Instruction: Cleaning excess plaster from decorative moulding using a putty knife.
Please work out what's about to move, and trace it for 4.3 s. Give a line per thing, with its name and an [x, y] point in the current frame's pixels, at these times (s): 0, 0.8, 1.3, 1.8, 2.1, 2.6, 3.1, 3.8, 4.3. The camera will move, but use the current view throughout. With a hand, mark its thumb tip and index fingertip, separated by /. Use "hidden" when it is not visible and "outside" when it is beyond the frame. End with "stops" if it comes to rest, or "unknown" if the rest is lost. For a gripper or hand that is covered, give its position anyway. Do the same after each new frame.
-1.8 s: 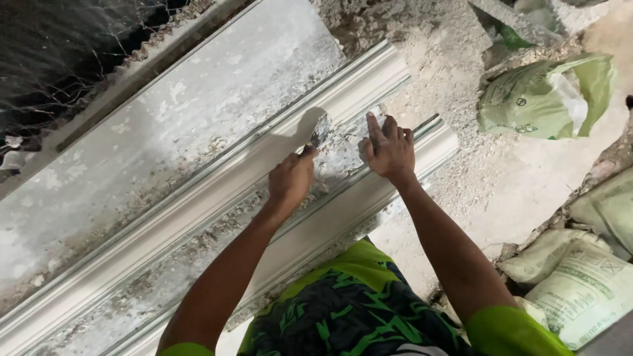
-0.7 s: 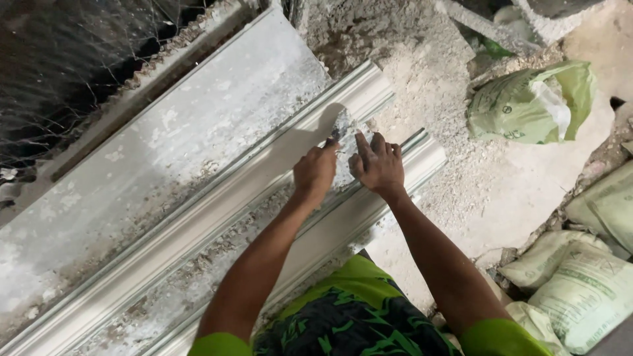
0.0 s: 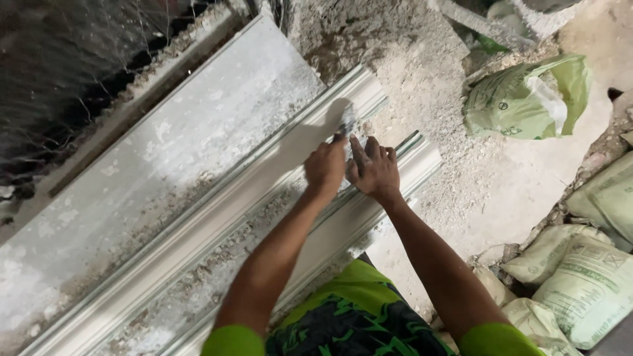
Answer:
putty knife with dark handle: [343, 129] [359, 117] [377, 97] [307, 83] [307, 80] [307, 75] [330, 36] hidden hidden
left hand: [341, 150]/[343, 142] [360, 133]/[359, 130] [374, 113]/[380, 104] [296, 100]/[302, 92] [289, 96]/[289, 98] [294, 91]/[300, 77] [320, 63]/[317, 66] [287, 69]/[292, 70] [307, 52]/[307, 55]
right hand: [352, 164]/[354, 135] [350, 173]/[362, 145] [348, 172]/[356, 150] [354, 163]/[357, 138] [353, 164]/[357, 137] [356, 159]/[360, 134] [355, 159]/[360, 132] [359, 159]/[365, 134] [355, 165]/[359, 138]

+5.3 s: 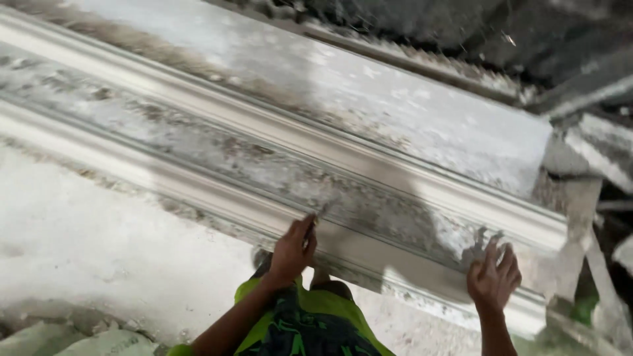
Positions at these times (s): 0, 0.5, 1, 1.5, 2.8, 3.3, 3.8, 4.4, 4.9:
putty knife with dark handle: [314, 222] [264, 208] [132, 211] [44, 140] outside outside outside outside outside
left hand: [313, 234]/[313, 216] [269, 210]/[266, 191] [138, 224]/[130, 215] [47, 152]/[48, 146] outside outside outside outside outside
right hand: [478, 260]/[499, 240] [391, 196]/[390, 193] [201, 168]/[203, 163] [65, 109]/[74, 108] outside outside outside outside outside

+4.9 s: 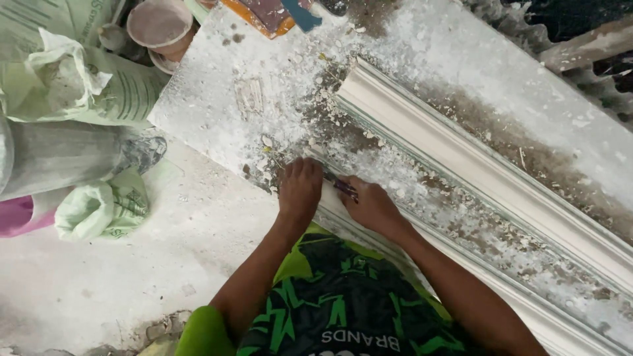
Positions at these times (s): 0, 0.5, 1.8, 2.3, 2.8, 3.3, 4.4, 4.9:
putty knife with dark handle: [334, 181] [336, 188] [328, 185] [338, 175] [332, 171] [332, 170] [317, 158] [316, 161]
left hand: [315, 178]/[315, 169] [316, 186]/[318, 176] [314, 186]/[311, 172] [312, 186]/[299, 160] [316, 190]/[306, 168] [318, 191]/[310, 170] stops
right hand: [340, 195]/[341, 178] [341, 203]/[344, 188] [337, 201]/[336, 184] [349, 190]/[353, 170] [337, 183]/[343, 169] [337, 182]/[343, 173] [319, 165]/[327, 164] [321, 172]/[328, 165]

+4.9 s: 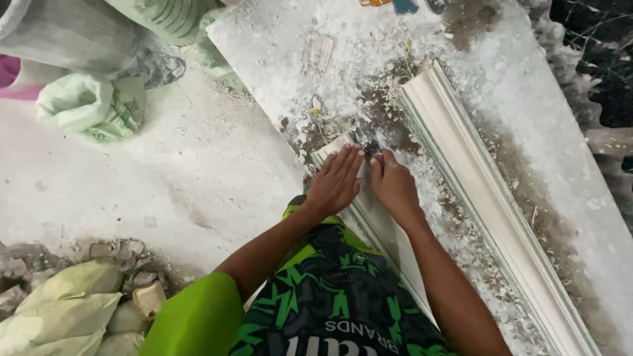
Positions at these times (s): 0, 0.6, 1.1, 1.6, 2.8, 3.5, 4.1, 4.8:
putty knife with dark handle: [371, 147] [379, 155] [341, 172] [327, 132] [357, 177] [294, 127] [308, 145] [299, 142]
left hand: [357, 181]/[358, 152] [360, 182]/[358, 155] [342, 183]/[344, 179] [312, 135]/[315, 126] [343, 174]/[356, 171] [262, 107]/[291, 121] [277, 123]/[305, 132] [269, 119]/[297, 133]
right hand: [373, 160]/[380, 156] [382, 168]/[388, 168] [376, 228]/[382, 216] [403, 258]/[425, 261] [353, 222]/[389, 233] [350, 222]/[387, 232] stops

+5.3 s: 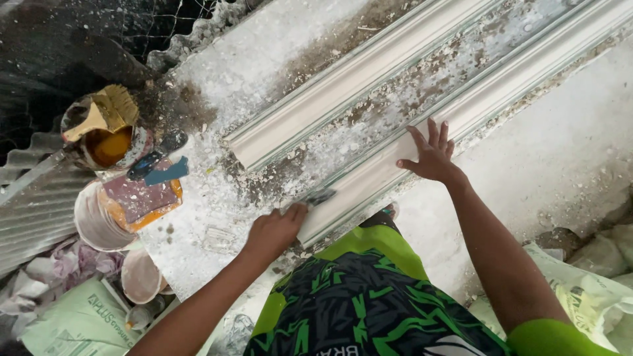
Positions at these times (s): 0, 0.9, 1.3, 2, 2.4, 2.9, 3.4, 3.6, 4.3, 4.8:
putty knife with dark handle: [310, 202] [346, 173] [303, 194] [286, 206] [368, 153] [304, 209] [354, 176] [353, 174] [357, 161] [313, 172]
left hand: [291, 231]/[303, 207] [331, 191]/[336, 184] [296, 206]/[296, 199] [278, 220]/[279, 213] [362, 163]/[360, 159] [281, 236]/[296, 213] [337, 196]/[343, 180] [335, 192]/[341, 178] [335, 181]/[347, 163] [315, 181]/[311, 170]
right hand: [396, 166]/[407, 128] [395, 165]/[408, 128] [393, 165]/[406, 128] [395, 168]/[406, 130] [393, 171]/[406, 133] [392, 171]/[406, 133] [389, 173]/[414, 130] [387, 173]/[420, 127] [438, 139]/[477, 107] [443, 132]/[480, 97]

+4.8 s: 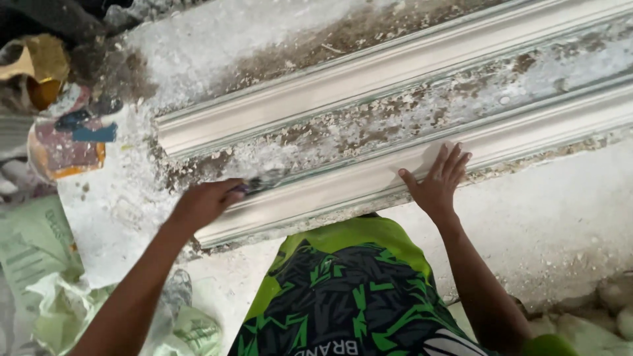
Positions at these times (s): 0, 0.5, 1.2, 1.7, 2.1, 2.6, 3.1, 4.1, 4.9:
putty knife with dark handle: [250, 186] [343, 162] [335, 170] [354, 171] [378, 165] [407, 158] [409, 157] [333, 167] [320, 170]
left hand: [248, 197]/[250, 183] [337, 176]/[340, 163] [317, 181]/[330, 168] [330, 184]/[340, 170] [351, 177]/[358, 164] [382, 174]/[387, 163] [393, 171]/[392, 165] [326, 177]/[328, 167] [316, 179]/[318, 169]
right hand: [400, 173]/[446, 146] [401, 172]/[442, 144] [403, 176]/[442, 148] [404, 175]/[443, 146] [403, 177]/[443, 148] [405, 178]/[446, 149] [408, 177]/[453, 149] [437, 172]/[499, 149] [435, 172]/[499, 150]

